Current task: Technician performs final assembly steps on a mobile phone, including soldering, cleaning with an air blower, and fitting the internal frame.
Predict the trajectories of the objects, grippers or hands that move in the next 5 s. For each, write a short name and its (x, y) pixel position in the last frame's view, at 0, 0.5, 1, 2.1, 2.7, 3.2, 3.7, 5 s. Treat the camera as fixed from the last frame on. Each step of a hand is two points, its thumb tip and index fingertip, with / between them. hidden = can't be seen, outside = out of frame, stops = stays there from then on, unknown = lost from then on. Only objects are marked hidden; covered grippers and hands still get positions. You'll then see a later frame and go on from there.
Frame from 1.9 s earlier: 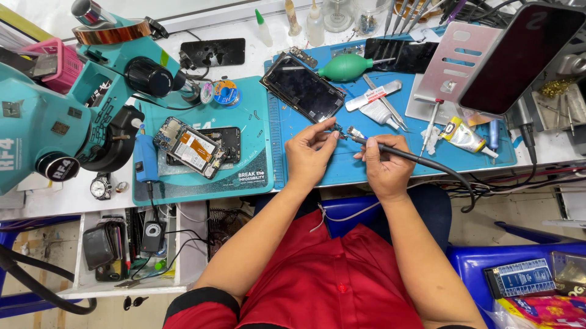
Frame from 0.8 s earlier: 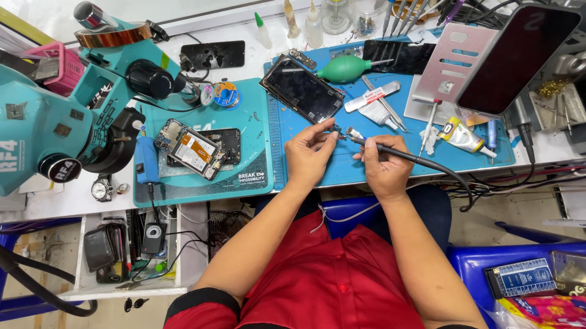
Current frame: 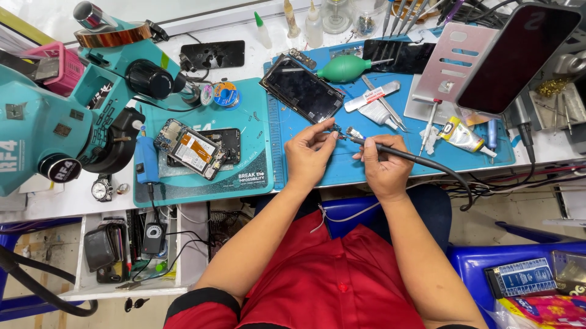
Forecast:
black soldering iron: (394, 153) (394, 153) (394, 154) (393, 155) (393, 155) (393, 154) (393, 156) (430, 130)
small circuit board: (337, 132) (337, 132) (337, 132) (337, 132) (337, 132) (337, 132) (337, 132) (352, 74)
left hand: (335, 135)/(331, 118) (334, 135)/(331, 119) (335, 135)/(331, 119) (335, 135)/(331, 119) (335, 135)/(331, 119) (335, 135)/(331, 119) (334, 134)/(331, 119) (351, 82)/(340, 65)
right hand: (369, 138)/(371, 143) (370, 138)/(372, 143) (369, 138)/(371, 143) (369, 139)/(370, 144) (370, 140)/(370, 144) (370, 139)/(370, 144) (369, 141)/(371, 144) (419, 105)/(417, 93)

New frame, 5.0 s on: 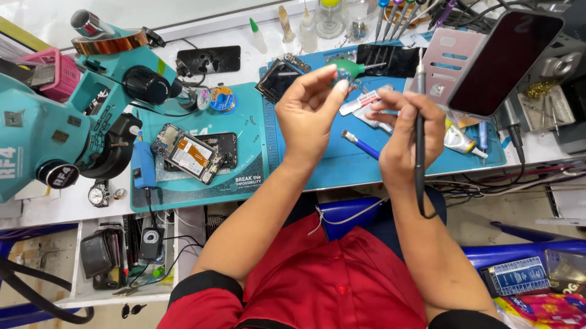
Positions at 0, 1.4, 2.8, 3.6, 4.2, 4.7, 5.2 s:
black soldering iron: (420, 133) (393, 166) (387, 168) stops
small circuit board: (345, 79) (335, 137) (336, 143) stops
left hand: (344, 87)/(333, 70) (335, 141)/(331, 124) stops
right hand: (410, 109)/(408, 97) (378, 149)/(370, 141) (366, 150)/(364, 159) stops

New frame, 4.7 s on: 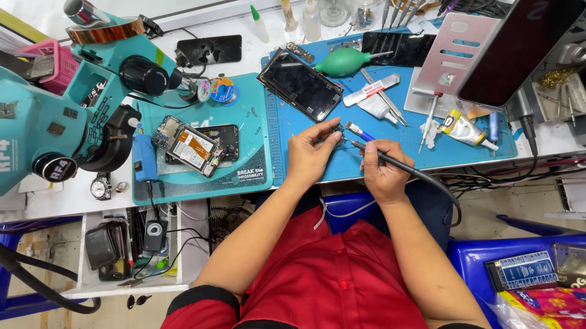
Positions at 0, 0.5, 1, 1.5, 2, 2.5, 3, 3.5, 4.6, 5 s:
left hand: (338, 133)/(336, 116) (338, 134)/(337, 117) (331, 132)/(337, 124) stops
right hand: (372, 143)/(369, 152) (372, 143)/(369, 151) (372, 142)/(375, 138) (368, 142)/(371, 146) stops

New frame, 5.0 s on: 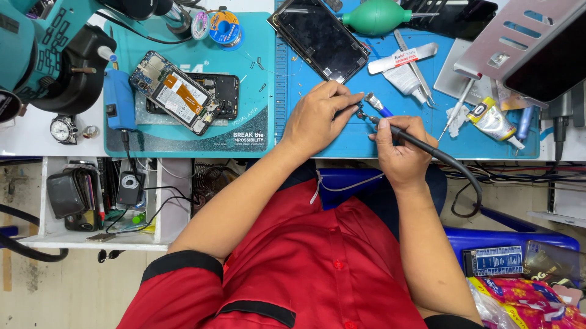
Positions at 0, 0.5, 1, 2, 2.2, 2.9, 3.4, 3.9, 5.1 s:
black soldering iron: (411, 140) (411, 140) (411, 140) (413, 142) (460, 164) outside outside outside outside
left hand: (355, 105)/(361, 99) (354, 105)/(360, 99) (354, 106)/(360, 98) (355, 106)/(361, 98) (358, 109)/(363, 99) (360, 116)/(365, 108) (357, 117)/(361, 114) (356, 116)/(362, 110) (360, 113)/(365, 99)
right hand: (386, 118)/(388, 124) (384, 118)/(387, 123) (386, 118)/(388, 123) (390, 119)/(391, 124) (439, 132)/(442, 134) outside outside outside (447, 128)/(451, 125)

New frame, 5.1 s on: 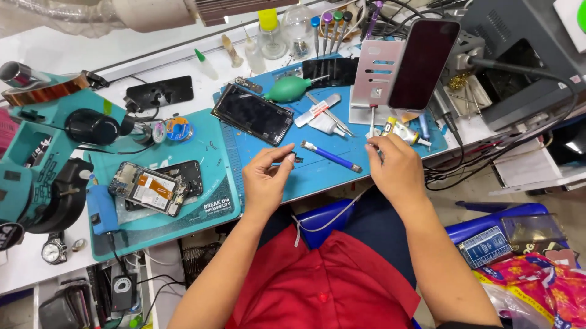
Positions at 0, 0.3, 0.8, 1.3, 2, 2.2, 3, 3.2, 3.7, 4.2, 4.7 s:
small circuit board: (297, 159) (300, 158) (309, 159) (305, 159) (304, 158) (304, 158) (305, 164) (305, 164) (305, 164) (306, 162) (303, 155)
clear needle-tip squeeze bottle: (255, 57) (255, 57) (255, 57) (255, 57) (255, 57) (255, 57) (255, 57) (255, 57) (274, 79) (349, 170) (347, 174)
left hand: (292, 156)/(291, 145) (295, 157)/(292, 145) (303, 160)/(299, 157) (301, 160)/(296, 158) (300, 159)/(294, 157) (301, 159)/(294, 157) (285, 123)/(276, 112) (262, 58)/(241, 42) (268, 76)/(259, 76) (306, 167)/(297, 153) (299, 158)/(300, 152)
right hand: (365, 147)/(366, 144) (345, 166)/(338, 159) (321, 155)/(331, 155) (314, 147)/(322, 155) (312, 148)/(322, 153) (312, 149)/(322, 153) (337, 164)/(346, 156) (334, 163)/(345, 155) (337, 152)/(345, 135) (339, 175)/(348, 154) (340, 181)/(344, 163)

